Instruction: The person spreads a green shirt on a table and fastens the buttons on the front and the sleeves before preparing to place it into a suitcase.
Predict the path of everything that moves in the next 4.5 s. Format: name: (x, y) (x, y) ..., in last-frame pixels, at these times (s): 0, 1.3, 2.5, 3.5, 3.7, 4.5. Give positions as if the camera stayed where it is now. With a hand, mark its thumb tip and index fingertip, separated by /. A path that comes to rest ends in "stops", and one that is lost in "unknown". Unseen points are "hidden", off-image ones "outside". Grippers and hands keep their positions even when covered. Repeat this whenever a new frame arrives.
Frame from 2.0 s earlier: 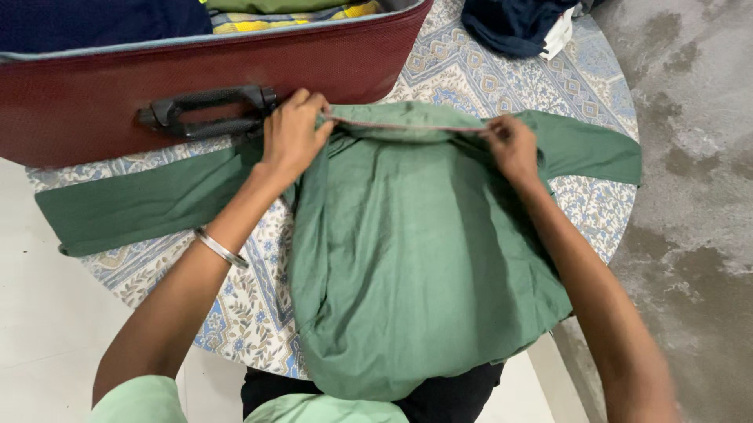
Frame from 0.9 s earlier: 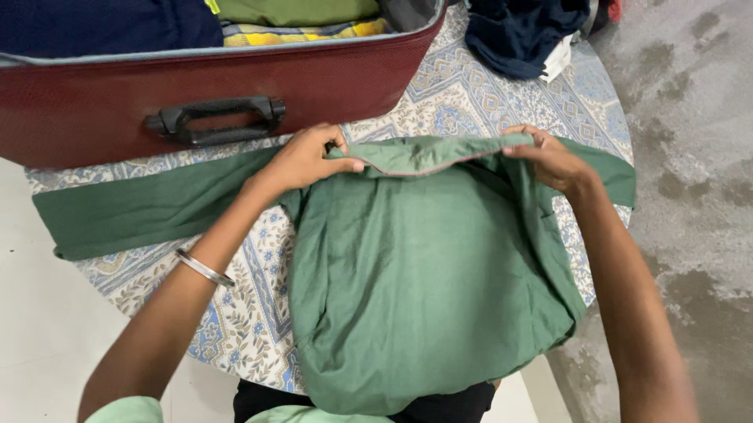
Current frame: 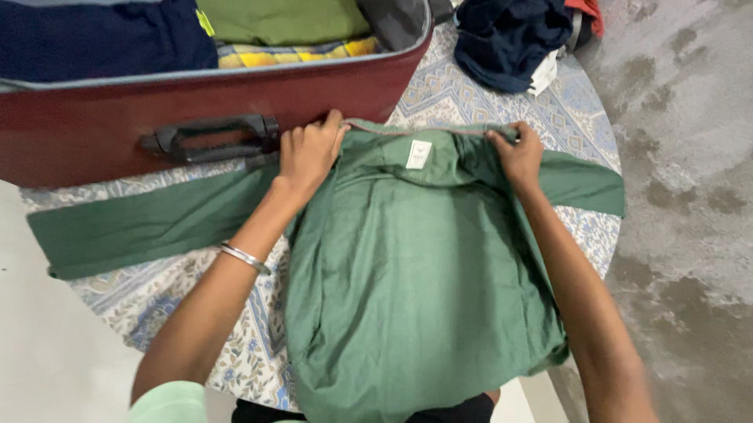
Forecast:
green long-sleeved shirt: (414, 264) (431, 254) (415, 256) (418, 261) (414, 259) (413, 249)
left hand: (348, 132)/(334, 120) (397, 160)/(395, 151) (396, 190)/(396, 163) (415, 173)/(417, 155) (414, 172)/(412, 154) (408, 182)/(410, 168)
right hand: (487, 133)/(507, 131) (468, 186)/(476, 182) (426, 186)/(456, 156) (420, 179)/(444, 156) (422, 178)/(446, 155) (422, 179)/(429, 160)

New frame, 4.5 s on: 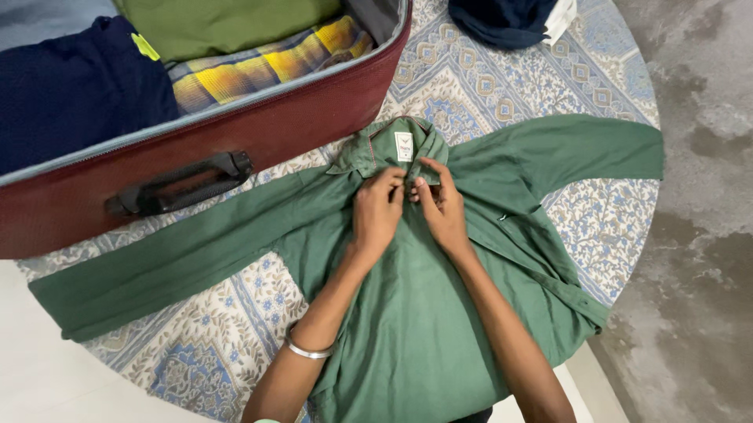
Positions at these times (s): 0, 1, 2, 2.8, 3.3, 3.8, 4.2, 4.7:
left hand: (401, 188)/(401, 172) (401, 185)/(398, 181) (400, 189)/(397, 184) (393, 192)/(388, 191) (386, 199)/(385, 195) (396, 189)/(390, 176) (409, 194)/(394, 184) (401, 194)/(389, 179)
right hand: (417, 182)/(422, 158) (409, 194)/(441, 149) (411, 194)/(428, 158) (422, 196)/(416, 167) (405, 200)/(414, 165) (407, 198)/(414, 170) (413, 197)/(414, 172) (418, 198)/(422, 167)

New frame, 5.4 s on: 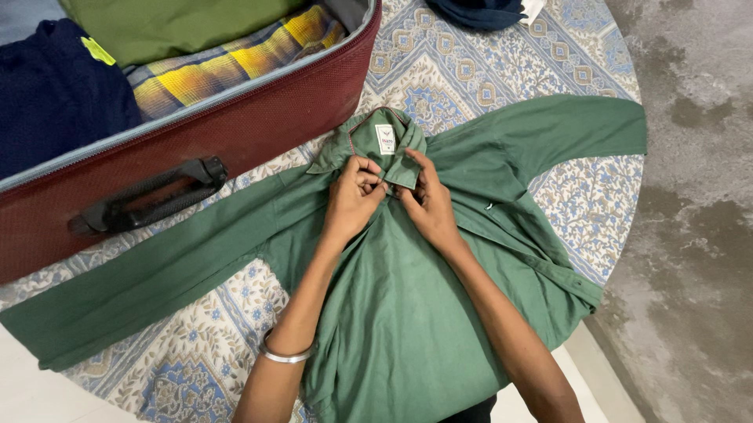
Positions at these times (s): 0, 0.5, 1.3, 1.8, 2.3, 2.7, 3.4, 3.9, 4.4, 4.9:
green long-sleeved shirt: (399, 254) (398, 255) (399, 256) (404, 252) (397, 253) (399, 256) (399, 257) (395, 263) stops
left hand: (385, 186)/(375, 171) (385, 185)/(375, 169) (385, 182)/(375, 163) (389, 184)/(384, 161) (372, 160)/(355, 139) (352, 155)/(336, 150) (338, 161)/(329, 143) (331, 158)/(325, 146) (358, 162)/(348, 155) (328, 155)/(324, 136)
right hand: (401, 187)/(411, 149) (393, 193)/(403, 151) (397, 186)/(403, 162) (400, 184)/(412, 146) (404, 177)/(415, 148) (409, 175)/(429, 142) (430, 163)/(430, 143) (442, 162)/(427, 147) (421, 165)/(446, 151) (424, 140)/(428, 125)

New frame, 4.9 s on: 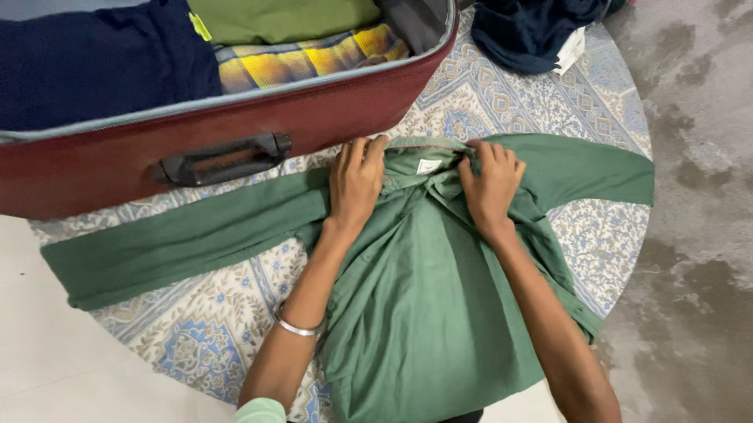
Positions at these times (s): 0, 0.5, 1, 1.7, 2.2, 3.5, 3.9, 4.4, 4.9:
left hand: (381, 156)/(382, 138) (382, 144)/(375, 145) (385, 151)/(380, 151) (388, 156)/(374, 154) (406, 172)/(394, 159) (388, 163)/(388, 153) (383, 162)/(377, 153) (389, 169)/(385, 159) (389, 168)/(387, 157)
right hand: (465, 158)/(472, 146) (465, 150)/(466, 144) (450, 158)/(454, 149) (440, 166)/(448, 159) (438, 171)/(433, 156) (448, 172)/(441, 160) (456, 174)/(458, 166) (453, 192)/(461, 178) (459, 176)/(475, 169)

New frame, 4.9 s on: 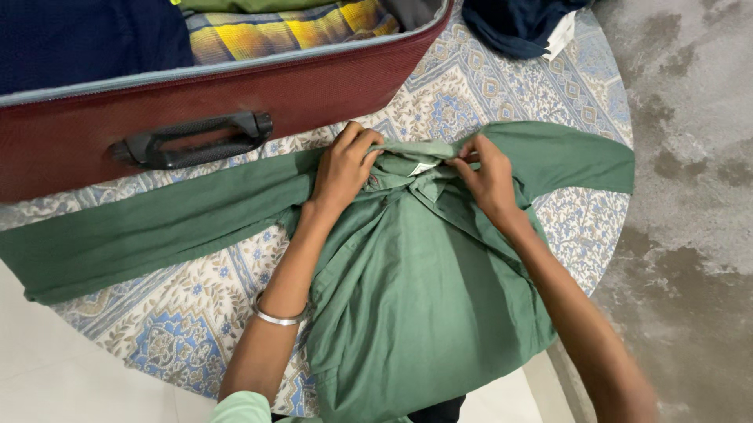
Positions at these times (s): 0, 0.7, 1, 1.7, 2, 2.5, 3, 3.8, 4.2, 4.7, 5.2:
left hand: (380, 153)/(378, 142) (377, 138)/(367, 129) (380, 142)/(369, 132) (371, 139)/(362, 130) (416, 166)/(423, 135) (406, 152)/(420, 135) (395, 142)/(394, 126) (399, 165)/(388, 143) (393, 163)/(388, 145) (379, 133)/(384, 129) (378, 151)/(374, 158)
right hand: (450, 163)/(467, 157) (467, 162)/(467, 151) (446, 160)/(447, 153) (472, 150)/(450, 148) (453, 166)/(448, 157) (446, 165)/(436, 162) (452, 164)/(439, 161) (448, 173)/(435, 163) (454, 146)/(442, 143) (433, 129)/(438, 145) (435, 132)/(427, 147)

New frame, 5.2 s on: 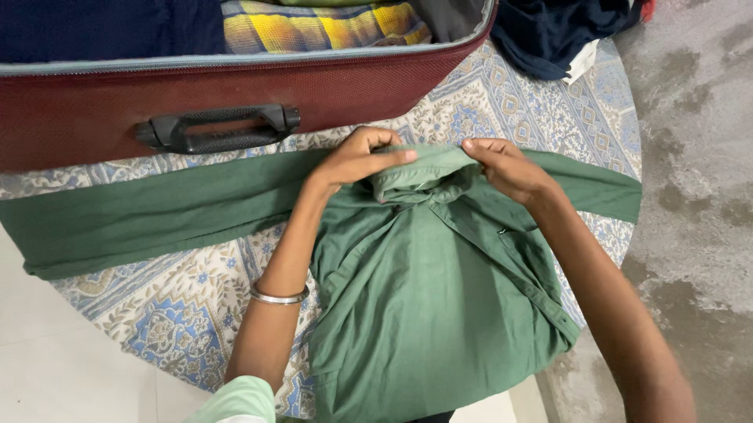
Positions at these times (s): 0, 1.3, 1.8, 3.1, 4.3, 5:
left hand: (411, 158)/(404, 164) (405, 181)/(419, 140) (396, 217)/(421, 153) (403, 147)/(395, 122) (402, 157)/(389, 127) (397, 136)/(398, 113)
right hand: (467, 144)/(456, 158) (411, 169)/(401, 175) (405, 175)/(404, 182) (419, 135)/(412, 131) (428, 133)/(435, 123) (466, 163)/(488, 131)

